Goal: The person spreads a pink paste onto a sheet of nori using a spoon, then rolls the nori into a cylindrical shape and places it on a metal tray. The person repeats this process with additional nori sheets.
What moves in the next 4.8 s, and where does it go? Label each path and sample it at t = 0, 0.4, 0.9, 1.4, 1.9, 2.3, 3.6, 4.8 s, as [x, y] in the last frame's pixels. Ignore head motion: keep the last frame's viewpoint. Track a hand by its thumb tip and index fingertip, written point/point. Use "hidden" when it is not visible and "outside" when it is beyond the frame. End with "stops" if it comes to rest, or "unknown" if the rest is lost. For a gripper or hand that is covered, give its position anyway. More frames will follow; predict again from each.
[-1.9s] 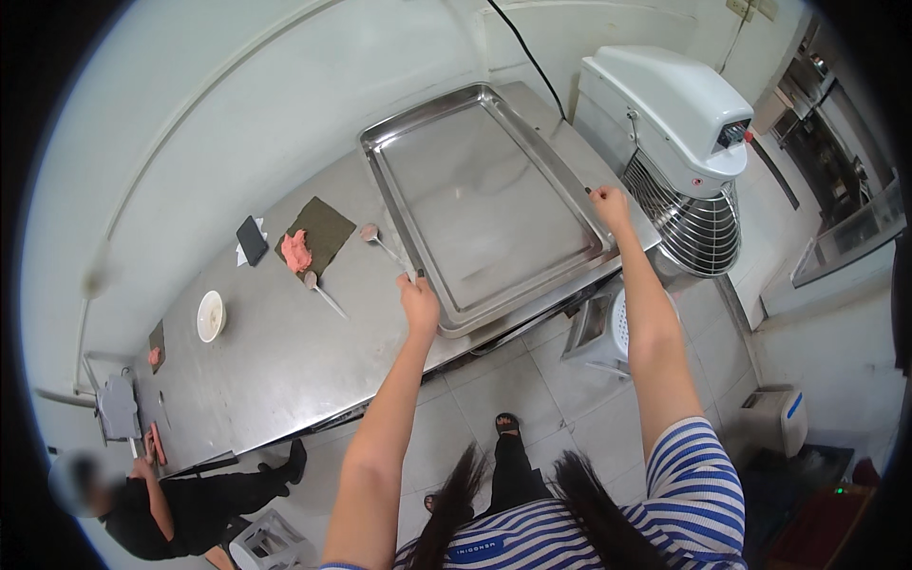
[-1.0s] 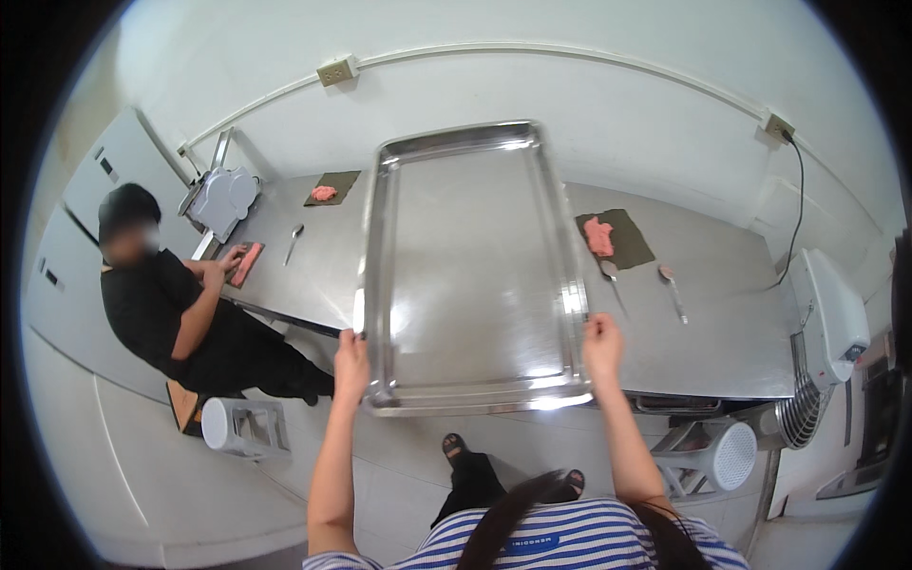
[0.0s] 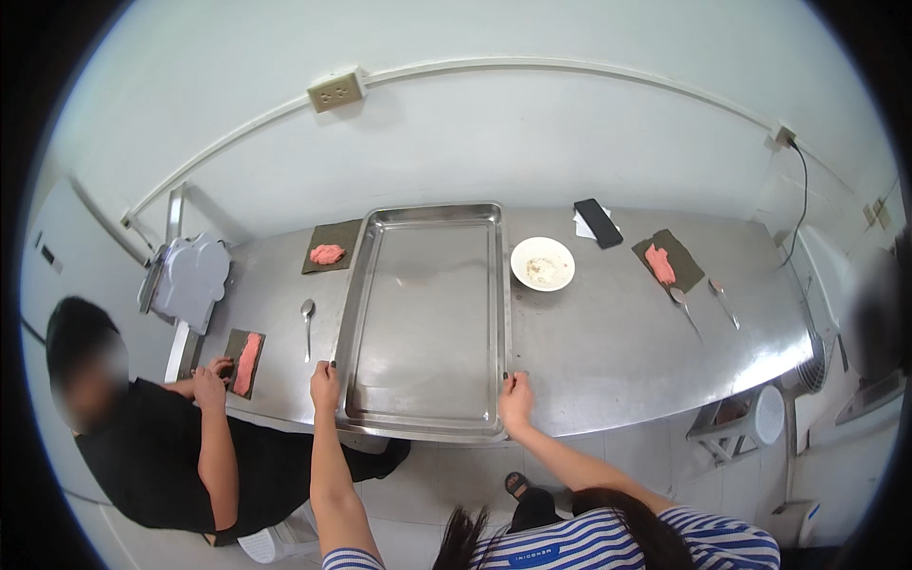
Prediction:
large metal tray: [425, 318] [414, 301] [422, 300] stops
nori sheet with pink paste: [668, 262] [668, 262] [668, 262] [668, 262] [668, 262] [681, 263] [636, 335] [581, 374]
metal spoon: [684, 309] [684, 309] [684, 309] [684, 309] [701, 300] [737, 286] [671, 267] [671, 268]
metal spoon with pink residue: [724, 302] [724, 302] [724, 302] [724, 302] [724, 302] [735, 289] [663, 274] [654, 279]
left hand: [330, 364]/[329, 366] [324, 344]/[322, 344] [321, 334]/[310, 325] [597, 349]/[596, 334] [626, 293]/[618, 292] [622, 275]/[618, 278] [579, 357]/[579, 358] [537, 387]/[539, 382]
right hand: [508, 376]/[511, 378] [492, 349]/[496, 351] [511, 341]/[516, 336] [692, 330]/[698, 321] [689, 328]/[688, 319] [713, 313]/[718, 309] [656, 289]/[659, 290] [663, 290]/[668, 283]

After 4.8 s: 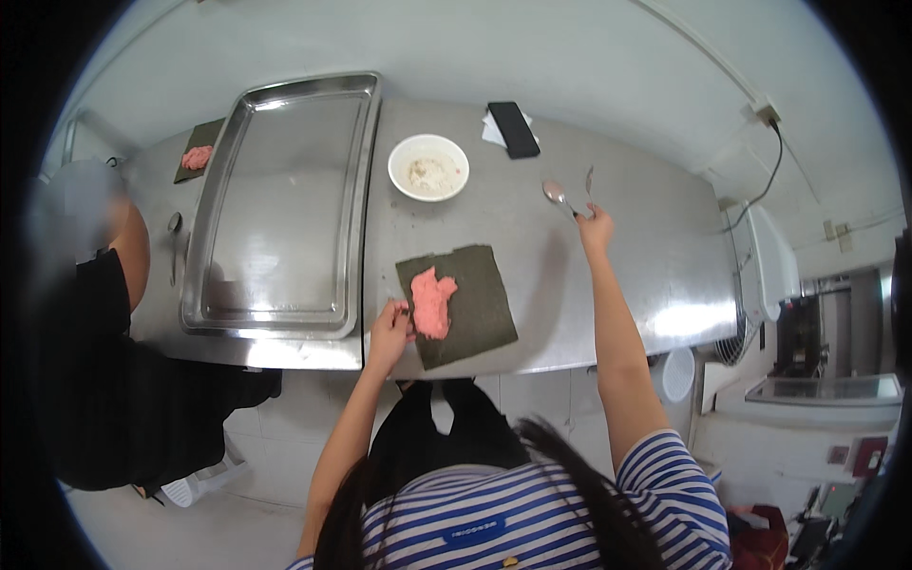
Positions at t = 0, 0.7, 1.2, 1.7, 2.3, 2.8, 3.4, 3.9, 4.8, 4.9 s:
metal spoon: [590, 197] [485, 156] [488, 261] [449, 308] [442, 276] [436, 307] [454, 332] [465, 317] [433, 266] [432, 263]
metal spoon with pink residue: [567, 204] [477, 167] stops
left hand: [406, 313]/[410, 307] [405, 312]/[408, 307] [405, 321]/[398, 291] [417, 333]/[398, 280] [417, 333]/[395, 280] [419, 342]/[398, 280] stops
right hand: [577, 217]/[584, 211] [491, 178]/[487, 173] [516, 267]/[503, 254] [486, 315]/[471, 303] [472, 274]/[463, 268] [462, 313]/[462, 309] [482, 334]/[482, 334] [498, 323]/[480, 307] [457, 272]/[454, 263] [452, 268]/[452, 261]

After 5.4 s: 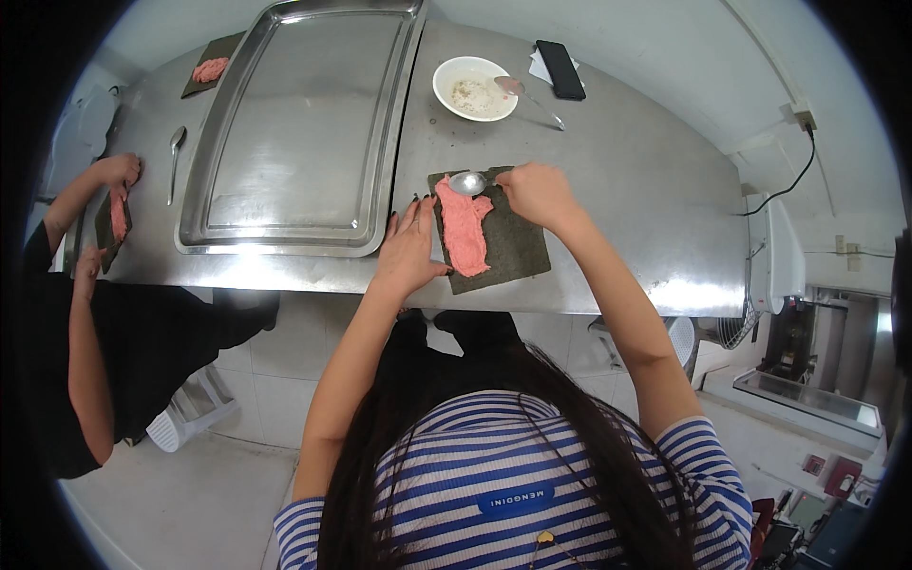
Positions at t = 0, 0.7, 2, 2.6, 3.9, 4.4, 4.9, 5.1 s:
metal spoon: [490, 181] [489, 208] [478, 173] [482, 169] [488, 164] [480, 175] [501, 174] [482, 177]
right hand: [510, 187]/[505, 187] [511, 214]/[507, 207] [491, 189]/[497, 180] [502, 167]/[497, 165] [506, 169]/[506, 166] [505, 181]/[504, 178] [519, 178]/[517, 179] [503, 180]/[500, 180]

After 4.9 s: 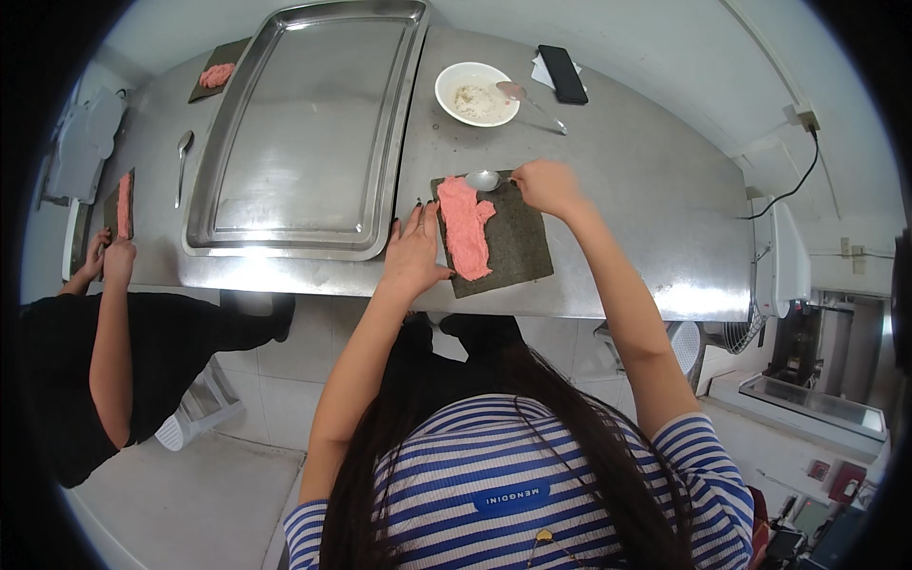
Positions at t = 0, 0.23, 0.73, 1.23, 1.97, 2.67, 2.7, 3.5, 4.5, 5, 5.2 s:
metal spoon: [504, 180] [485, 182] [496, 199] [486, 175] [464, 201] [489, 218] [488, 224] [505, 251] [492, 271] [520, 266] [507, 278]
right hand: [521, 183]/[520, 184] [506, 185]/[503, 185] [518, 202]/[511, 199] [505, 183]/[505, 184] [486, 202]/[489, 200] [512, 222]/[510, 222] [513, 229]/[510, 229] [531, 258]/[531, 258] [510, 283]/[514, 283] [540, 280]/[542, 281] [525, 291]/[528, 290]

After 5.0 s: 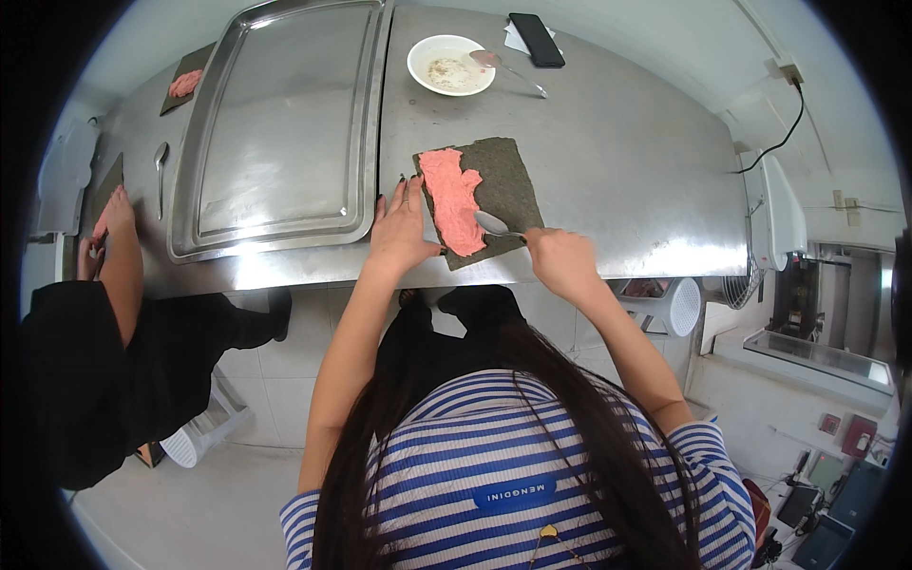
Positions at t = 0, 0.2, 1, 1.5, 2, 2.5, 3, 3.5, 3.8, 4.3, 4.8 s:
metal spoon: [512, 232] [500, 245] [510, 251] [489, 260] [518, 221] [491, 188] [482, 221] [492, 200] [491, 243] [489, 248] [483, 238]
right hand: [533, 244]/[536, 245] [520, 256]/[523, 255] [534, 265]/[533, 261] [512, 273]/[513, 270] [539, 226]/[538, 226] [513, 191]/[512, 192] [505, 226]/[512, 226] [520, 208]/[510, 204] [520, 244]/[513, 241] [513, 247]/[512, 244] [505, 242]/[498, 231]

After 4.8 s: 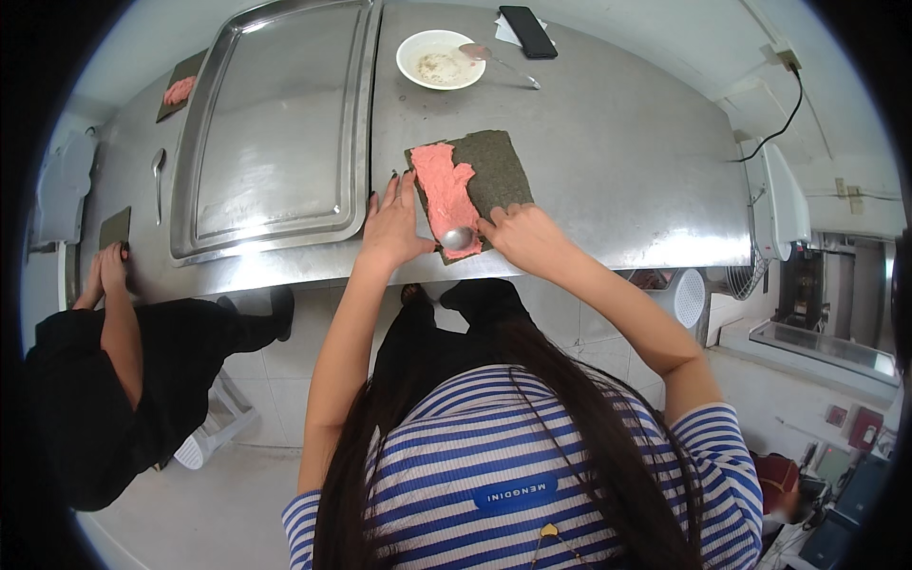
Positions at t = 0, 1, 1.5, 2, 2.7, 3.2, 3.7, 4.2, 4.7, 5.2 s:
metal spoon: [476, 231] [514, 236] [487, 208] [468, 161] [477, 132] [475, 202] [480, 210] [482, 250] [510, 236] [486, 207]
right hand: [498, 234]/[491, 224] [543, 245]/[530, 232] [512, 209]/[501, 201] [493, 165]/[486, 159] [496, 138]/[496, 138] [498, 208]/[495, 207] [506, 209]/[501, 211] [514, 258]/[507, 256] [537, 238]/[533, 237] [511, 209]/[502, 203]

